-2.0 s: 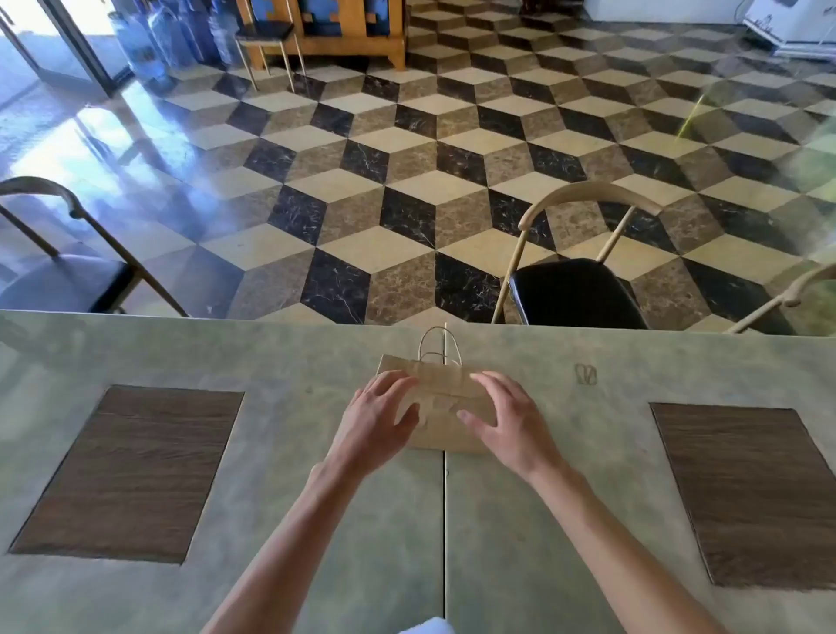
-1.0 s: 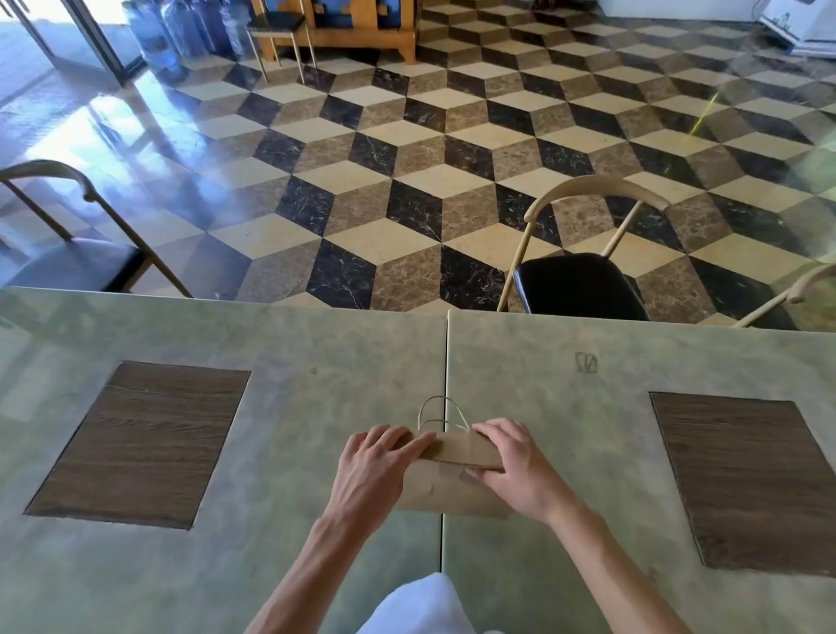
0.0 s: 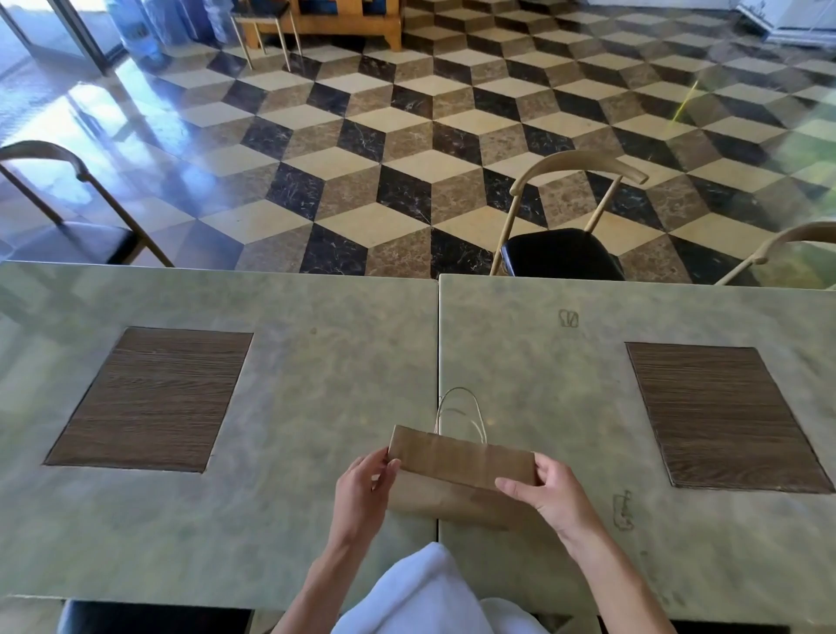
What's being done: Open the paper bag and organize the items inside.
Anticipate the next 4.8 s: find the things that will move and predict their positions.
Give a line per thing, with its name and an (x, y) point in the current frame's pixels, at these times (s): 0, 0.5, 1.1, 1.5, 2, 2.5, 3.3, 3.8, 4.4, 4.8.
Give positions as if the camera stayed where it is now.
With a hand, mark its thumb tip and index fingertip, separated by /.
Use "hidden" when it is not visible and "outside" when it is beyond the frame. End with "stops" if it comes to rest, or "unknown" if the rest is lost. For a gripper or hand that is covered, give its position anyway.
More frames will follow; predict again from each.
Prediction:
brown paper bag with handles: (460, 476) (459, 486) (459, 485) (457, 492) (456, 493) (463, 523) (455, 484) (458, 473) (466, 461) (462, 450)
left hand: (393, 466)/(397, 460) (388, 454)/(392, 463) (413, 449)/(390, 434) (423, 457)/(388, 434) (405, 452)/(384, 431) (417, 466)/(401, 473) (384, 483)/(391, 450) (400, 497)/(404, 439) (396, 493)/(397, 429) (382, 477)/(385, 411)
right hand: (500, 496)/(513, 470) (508, 510)/(529, 509) (512, 509)/(528, 506) (509, 512)/(530, 508) (520, 464)/(537, 502) (481, 509)/(491, 507) (501, 442)/(506, 447) (494, 456)/(525, 436) (484, 489)/(484, 443) (493, 483)/(488, 431)

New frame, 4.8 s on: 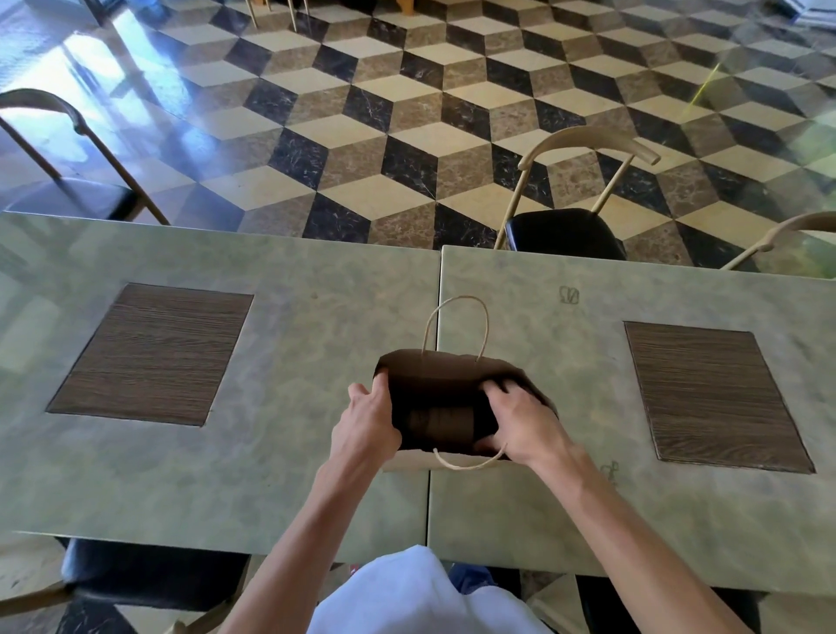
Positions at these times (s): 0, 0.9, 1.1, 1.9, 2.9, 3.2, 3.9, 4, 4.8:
brown paper bag with handles: (457, 410) (455, 376) (453, 376) (454, 375) (456, 374) (461, 375) (476, 377) stops
paper cup with dark lid: (440, 425) (440, 425) (440, 425) (440, 425) (441, 420) (444, 417) (460, 412) (460, 411) (458, 393)
left hand: (379, 431)/(383, 369) (376, 407)/(393, 336) (371, 406)/(389, 336) (404, 412)/(391, 338) (412, 414)/(392, 340) (414, 415)/(397, 342) (427, 415)/(411, 343) (426, 416)/(411, 344) (415, 407)/(409, 338)
right hand: (485, 444)/(483, 394) (496, 403)/(516, 334) (500, 410)/(510, 338) (496, 384)/(493, 339) (459, 420)/(455, 394) (449, 414)/(455, 391) (447, 376)/(457, 407) (448, 377)/(458, 408) (466, 379)/(475, 384)

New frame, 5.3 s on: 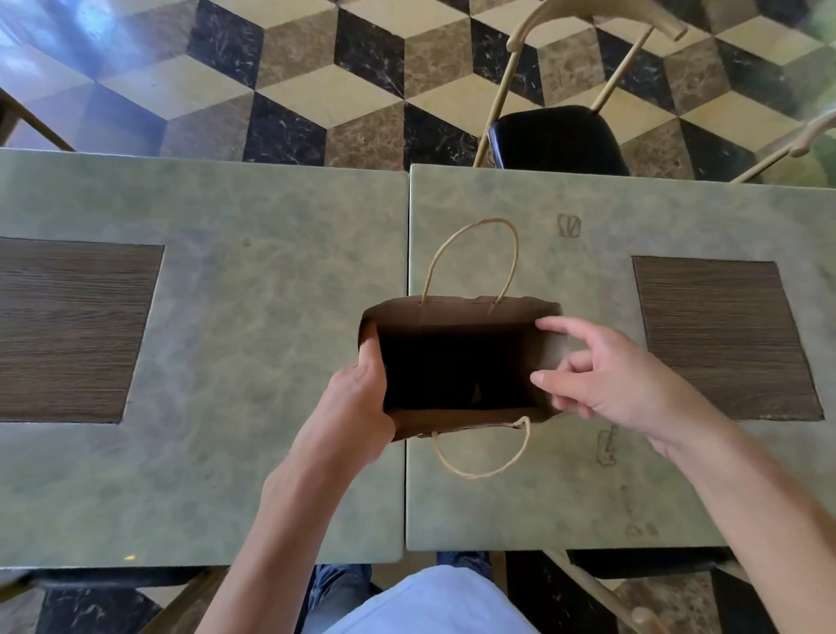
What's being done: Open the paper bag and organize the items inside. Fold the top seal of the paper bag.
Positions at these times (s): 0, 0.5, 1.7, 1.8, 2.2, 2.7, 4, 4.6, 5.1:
brown paper bag with handles: (460, 366) (458, 363) (457, 376) (459, 376) (462, 380) (456, 383) (461, 386) stops
left hand: (376, 413)/(372, 312) (389, 415)/(368, 309) (407, 457)/(370, 306) (404, 466)/(355, 305) (401, 440)/(353, 315) (383, 414)/(375, 329) (397, 406)/(393, 371) (403, 398)/(393, 370) (398, 378)/(390, 359)
right hand: (535, 379)/(531, 322) (556, 388)/(544, 292) (545, 442)/(566, 320) (549, 465)/(568, 326) (521, 439)/(518, 384) (513, 426)/(509, 387) (516, 424)/(516, 407) (516, 437)/(554, 353) (525, 400)/(526, 391)

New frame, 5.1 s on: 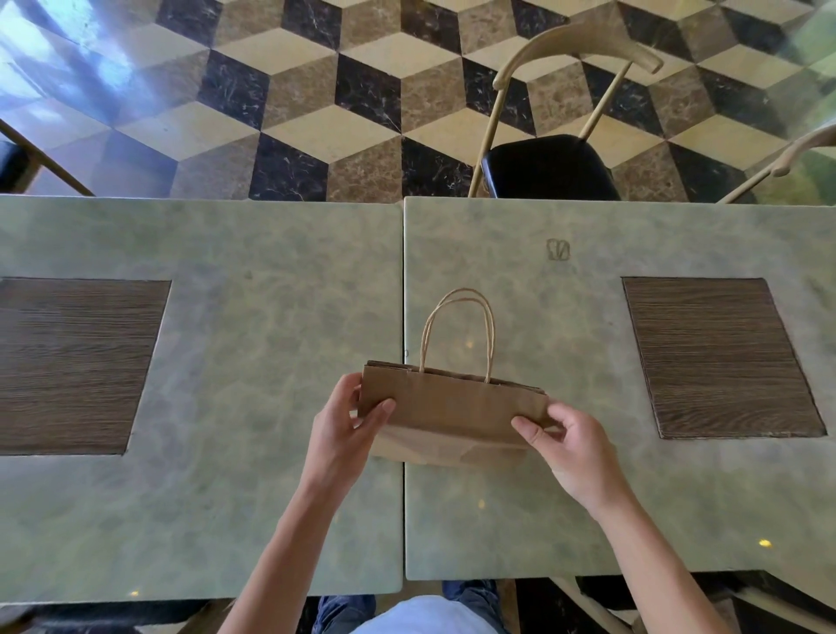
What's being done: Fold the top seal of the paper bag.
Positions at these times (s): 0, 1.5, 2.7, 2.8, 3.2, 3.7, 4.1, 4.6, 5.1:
brown paper bag with handles: (452, 416) (441, 423) (443, 429) stops
left hand: (389, 404)/(382, 385) (406, 426)/(414, 401) (412, 418)/(380, 379) (406, 417)/(356, 391) (387, 410)/(387, 430) (384, 413)/(389, 423) (378, 417)/(365, 437) (379, 420)/(365, 391) (442, 466)/(429, 393)
right hand: (513, 422)/(515, 414) (452, 455)/(441, 406) (467, 419)/(517, 386) (466, 423)/(532, 393) (475, 424)/(492, 445) (495, 418)/(498, 441) (503, 414)/(525, 448) (507, 420)/(507, 402) (441, 487)/(448, 399)

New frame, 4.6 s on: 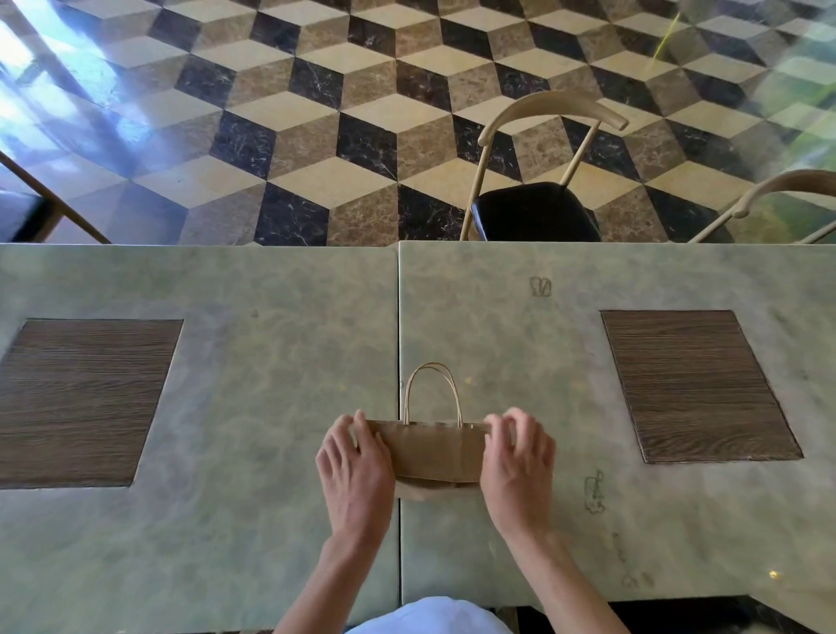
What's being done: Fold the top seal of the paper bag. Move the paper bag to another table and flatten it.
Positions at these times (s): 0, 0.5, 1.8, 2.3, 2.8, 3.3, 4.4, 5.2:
brown paper bag with handles: (435, 457) (431, 456) (426, 460) (430, 462) (429, 463) (440, 383) outside hidden
left hand: (375, 445)/(362, 418) (433, 488)/(421, 420) (410, 453)/(408, 409) (394, 458)/(388, 460) (371, 448)/(376, 470) (349, 333)/(342, 361) unknown
right hand: (493, 443)/(492, 426) (433, 508)/(439, 425) (447, 449)/(437, 424) (467, 453)/(499, 480) (472, 454)/(477, 459) (506, 337)/(517, 370) unknown

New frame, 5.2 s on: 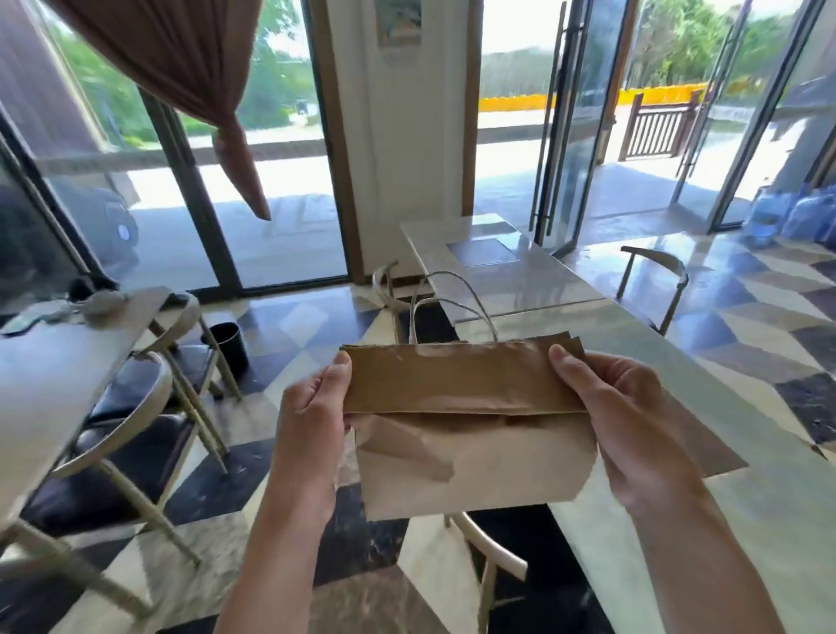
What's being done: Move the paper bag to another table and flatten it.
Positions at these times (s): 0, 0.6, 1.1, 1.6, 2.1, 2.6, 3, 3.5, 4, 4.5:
brown paper bag with handles: (468, 426) (302, 318) (291, 236) (276, 204) (289, 189) (318, 167) (343, 164) (384, 172) (432, 204) (447, 228)
left hand: (342, 348)/(373, 374) (212, 281)/(235, 293) (230, 208)/(247, 216) (233, 182)/(246, 194) (255, 170)/(264, 187) (290, 152)/(297, 167) (324, 148)/(328, 162) (382, 157)/(382, 169) (430, 195)/(421, 195) (446, 221)/(439, 218)
right hand: (554, 348)/(529, 377) (352, 267)/(347, 289) (329, 204)/(323, 222) (306, 179)/(301, 191) (313, 169)/(306, 176) (338, 151)/(332, 155) (358, 144)/(367, 163) (397, 160)/(400, 179) (444, 208)/(435, 216) (458, 234)/(450, 238)

